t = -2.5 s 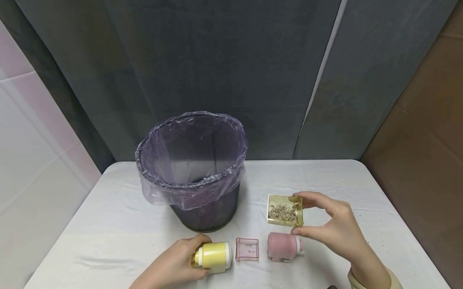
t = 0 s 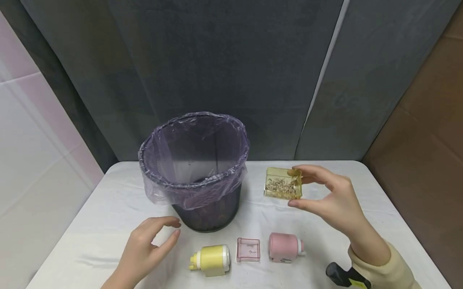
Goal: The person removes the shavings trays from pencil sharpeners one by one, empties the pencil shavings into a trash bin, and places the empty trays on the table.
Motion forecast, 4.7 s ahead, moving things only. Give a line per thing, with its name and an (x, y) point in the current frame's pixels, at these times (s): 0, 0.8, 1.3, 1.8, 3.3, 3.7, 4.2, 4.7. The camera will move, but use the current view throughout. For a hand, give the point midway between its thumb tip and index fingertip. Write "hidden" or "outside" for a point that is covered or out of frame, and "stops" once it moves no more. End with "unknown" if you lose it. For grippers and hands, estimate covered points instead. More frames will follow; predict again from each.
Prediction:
clear yellow shavings tray: (283, 183) (283, 173) (281, 164) (277, 156) (260, 135) (256, 131) (247, 132) hidden
left hand: (170, 225) (141, 195) (140, 185) (148, 178) stops
right hand: (282, 187) (282, 178) (279, 169) (275, 161) (259, 139) (254, 136) (244, 135) unknown

